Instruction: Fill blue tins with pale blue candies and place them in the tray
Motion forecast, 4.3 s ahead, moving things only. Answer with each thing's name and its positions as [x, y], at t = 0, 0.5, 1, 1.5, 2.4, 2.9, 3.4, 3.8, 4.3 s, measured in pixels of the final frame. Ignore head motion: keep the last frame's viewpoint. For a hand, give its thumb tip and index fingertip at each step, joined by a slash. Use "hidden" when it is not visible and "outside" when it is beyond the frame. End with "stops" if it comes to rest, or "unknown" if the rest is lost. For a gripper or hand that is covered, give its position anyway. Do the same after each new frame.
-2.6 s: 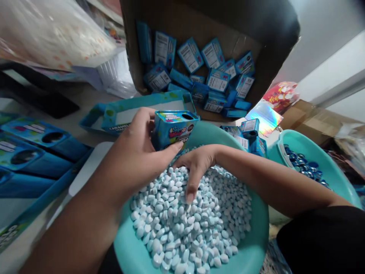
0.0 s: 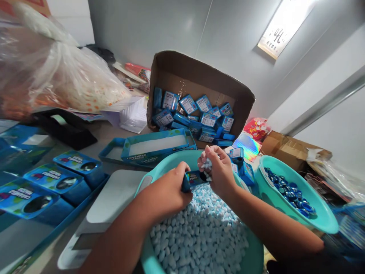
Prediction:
blue candy tin: [195, 180] [194, 181] [195, 182] [195, 182] [191, 175] [193, 177] [190, 171] [184, 162] [177, 156]
left hand: [187, 193]/[190, 181] [189, 194]/[192, 181] [189, 194]/[192, 183] [190, 195]/[193, 184] [188, 188]/[191, 172] [190, 189]/[190, 171] [194, 183]/[194, 172] [193, 171]/[187, 157] [189, 163]/[179, 151]
right hand: [205, 147]/[209, 157] [208, 148]/[210, 161] [213, 148]/[209, 164] [214, 150]/[214, 173] [210, 159]/[194, 152] [216, 163]/[199, 143] [198, 169]/[194, 146] [199, 153]/[197, 152] [189, 172]/[190, 171]

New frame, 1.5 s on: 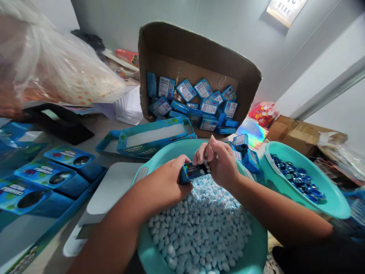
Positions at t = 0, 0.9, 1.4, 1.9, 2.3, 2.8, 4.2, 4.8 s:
blue candy tin: [194, 172] [189, 165] [192, 167] [189, 161] [181, 151] [173, 145] [178, 148] [181, 159]
left hand: [189, 185]/[192, 174] [187, 178]/[190, 162] [189, 179]/[189, 160] [192, 173]/[193, 161] [191, 160]/[185, 147] [186, 152]/[176, 140] [186, 156]/[179, 144] [184, 167]/[186, 151]
right hand: [211, 137]/[212, 162] [207, 147]/[189, 140] [213, 151]/[194, 129] [195, 158]/[191, 134] [198, 142]/[195, 141] [188, 162]/[189, 161] [176, 186]/[172, 198] [202, 156]/[198, 166]

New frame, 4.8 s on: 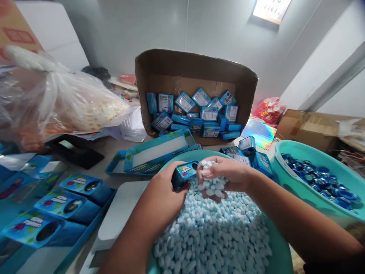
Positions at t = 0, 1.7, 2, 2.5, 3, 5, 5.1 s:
blue candy tin: [185, 174] hidden hidden [195, 186] [195, 183] hidden hidden
handful of pale blue candies: [213, 180] hidden hidden [202, 177] [206, 176] hidden hidden

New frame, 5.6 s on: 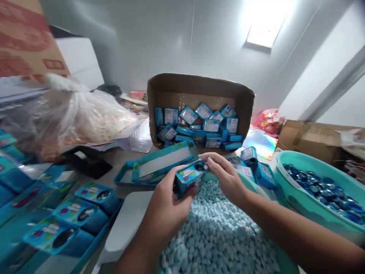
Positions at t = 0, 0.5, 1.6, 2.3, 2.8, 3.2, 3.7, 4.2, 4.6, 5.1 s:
blue candy tin: [189, 177] [179, 175] [201, 194] [199, 196] [196, 193] [192, 187] [196, 189] [182, 176] [180, 176] [163, 166]
handful of pale blue candies: hidden hidden [218, 166] [214, 176] [214, 180] [212, 178] hidden hidden hidden hidden
left hand: [196, 183]/[190, 168] [190, 178]/[179, 167] [205, 206]/[206, 190] [204, 207]/[204, 189] [202, 203]/[204, 186] [198, 195]/[195, 178] [200, 197]/[200, 181] [193, 182]/[184, 169] [192, 182]/[184, 169] [176, 173]/[153, 155]
right hand: [205, 159]/[197, 161] [198, 228]/[196, 202] [214, 150]/[212, 157] [213, 162]/[213, 168] [212, 166]/[214, 177] [209, 165]/[193, 166] [210, 157]/[192, 159] [201, 166]/[195, 167] [202, 174]/[190, 166] [191, 190]/[185, 175]

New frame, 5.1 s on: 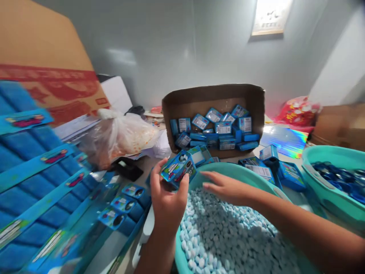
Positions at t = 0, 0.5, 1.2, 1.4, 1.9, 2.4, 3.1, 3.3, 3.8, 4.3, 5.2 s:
blue candy tin: [179, 169] [156, 206] [159, 209] stops
left hand: [187, 173]/[169, 161] [154, 206]/[149, 189] [105, 226]/[98, 223] [96, 228]/[92, 225] [112, 220]/[111, 217] [129, 208]/[132, 204] [138, 205]/[140, 200] [136, 206]/[139, 201] [133, 206]/[139, 201] [134, 206]/[138, 199] [132, 205]/[127, 196]
right hand: [204, 188]/[199, 175] [211, 227]/[207, 211] [207, 197]/[207, 200] [207, 195]/[208, 198] [207, 191]/[208, 194] [181, 187]/[178, 188] [166, 197]/[160, 196] [165, 198]/[158, 196] [163, 201]/[156, 200] [158, 197]/[153, 199] [171, 197]/[157, 204]

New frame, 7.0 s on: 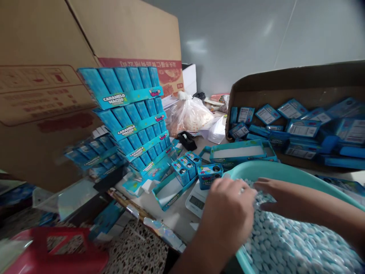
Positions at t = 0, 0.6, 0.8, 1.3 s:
left hand: [253, 204]/[257, 201] [251, 225]/[257, 230] [256, 231]/[264, 233] [226, 172]/[232, 172]

